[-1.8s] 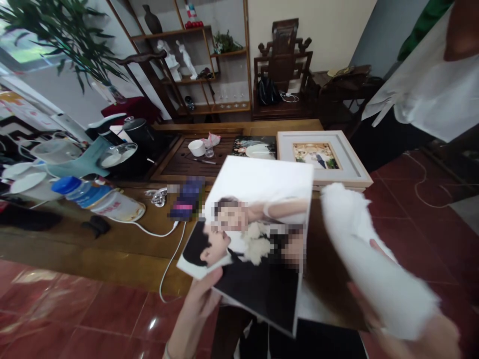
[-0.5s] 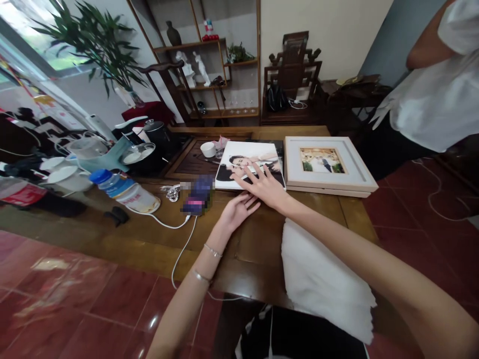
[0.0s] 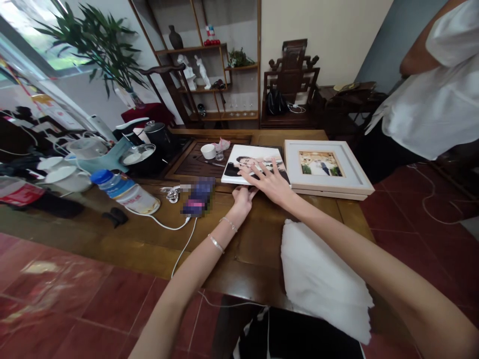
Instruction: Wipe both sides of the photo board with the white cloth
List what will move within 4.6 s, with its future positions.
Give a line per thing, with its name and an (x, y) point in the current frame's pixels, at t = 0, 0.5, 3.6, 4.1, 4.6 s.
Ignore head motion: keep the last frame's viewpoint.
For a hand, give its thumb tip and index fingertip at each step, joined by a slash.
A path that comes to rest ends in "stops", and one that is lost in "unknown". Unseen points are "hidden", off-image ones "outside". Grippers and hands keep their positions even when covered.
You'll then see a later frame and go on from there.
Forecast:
dark wedding photo board: (245, 187) (240, 219) hidden (304, 258) (291, 240)
white cloth: (324, 277) (324, 277) hidden (421, 279) (364, 238)
left hand: (247, 179)/(246, 177) (234, 245)/(225, 240) unknown

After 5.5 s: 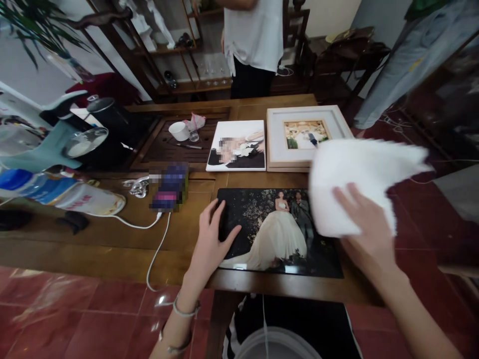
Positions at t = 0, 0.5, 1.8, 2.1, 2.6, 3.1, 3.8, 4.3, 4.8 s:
white cloth: (358, 185) (319, 218) (306, 196) (310, 216) (298, 194) (294, 260) (316, 261) (308, 191) (305, 253)
left hand: (236, 225)/(226, 202) (240, 230)/(240, 208) stops
right hand: (330, 222)/(318, 226) (321, 253)/(312, 264) (303, 223)/(290, 222) (311, 252)/(296, 253) (298, 220)/(285, 217) (298, 308)/(286, 311) (322, 306)/(318, 321) (306, 213)/(299, 216) (311, 293)/(307, 306)

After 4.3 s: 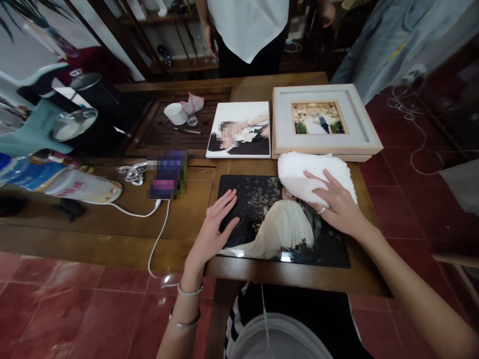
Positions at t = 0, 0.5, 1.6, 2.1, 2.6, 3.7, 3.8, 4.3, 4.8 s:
white cloth: (317, 181) (310, 245) (294, 184) (285, 247) (280, 194) (272, 256) (284, 243) (248, 183) (332, 198)
right hand: (314, 204)/(306, 207) (315, 284)/(312, 297) (288, 210)/(271, 203) (278, 289)/(270, 288) (267, 225)/(254, 219) (266, 303)/(260, 302) (284, 287)/(272, 287) (241, 200)/(227, 196) (327, 234)/(324, 239)

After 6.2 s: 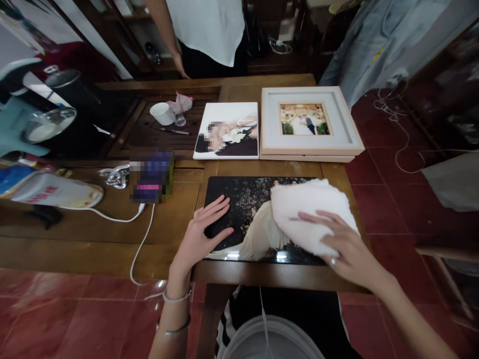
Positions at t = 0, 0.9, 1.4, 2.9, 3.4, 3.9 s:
white cloth: (313, 216) (297, 216) (296, 231) (276, 180) (280, 232) (264, 228)
left hand: (231, 228)/(234, 207) (231, 228)/(234, 206) (232, 227)/(233, 205) (224, 219)/(232, 203) (222, 218)/(228, 197) (218, 216)/(226, 196)
right hand: (321, 248)/(321, 257) (302, 243)/(294, 248) (296, 268)/(282, 267) (266, 202)/(256, 201) (286, 270)/(271, 272) (260, 266)/(246, 265)

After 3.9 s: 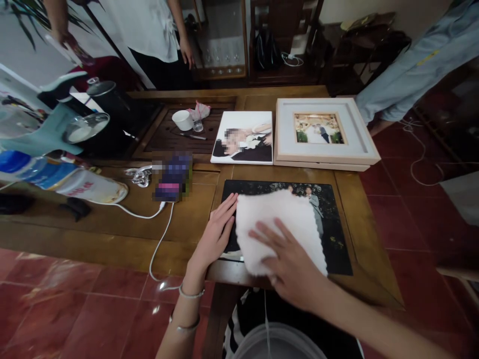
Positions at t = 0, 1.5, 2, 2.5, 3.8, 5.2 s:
white cloth: (278, 232) (277, 187) (310, 188) (328, 265) (326, 202) (316, 265)
left hand: (234, 218)/(242, 199) (240, 221)/(241, 199) (241, 220)/(242, 198) (243, 224)/(243, 200) (245, 224)/(245, 201) (236, 217)/(242, 197)
right hand: (274, 270)/(260, 268) (263, 203)/(255, 204) (300, 205)/(294, 206) (330, 312)/(340, 324) (322, 227)/(330, 235) (319, 306)/(318, 314)

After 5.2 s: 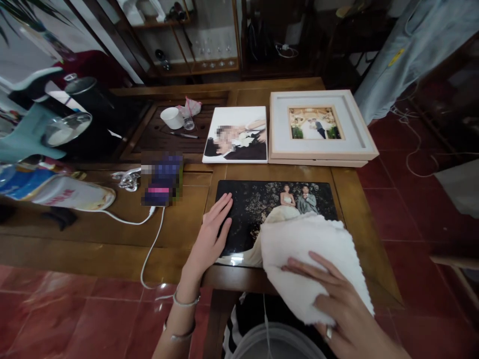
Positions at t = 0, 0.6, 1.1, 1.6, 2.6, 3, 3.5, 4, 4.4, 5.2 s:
white cloth: (314, 267) (306, 206) (289, 200) (283, 259) (279, 232) (264, 210) (298, 213) (266, 187) (323, 220) (321, 222)
left hand: (231, 220)/(237, 199) (231, 220)/(236, 199) (231, 220)/(237, 199) (231, 220)/(237, 200) (231, 220)/(237, 199) (215, 226)/(219, 197) (230, 223)/(236, 205) stops
right hand: (318, 311)/(317, 320) (299, 235)/(294, 241) (283, 227)/(275, 228) (283, 302)/(267, 303) (282, 272)/(268, 273) (252, 243)/(239, 239) (286, 236)/(277, 237) (252, 198)/(255, 206) (315, 247)/(319, 259) (316, 251)/(322, 264)

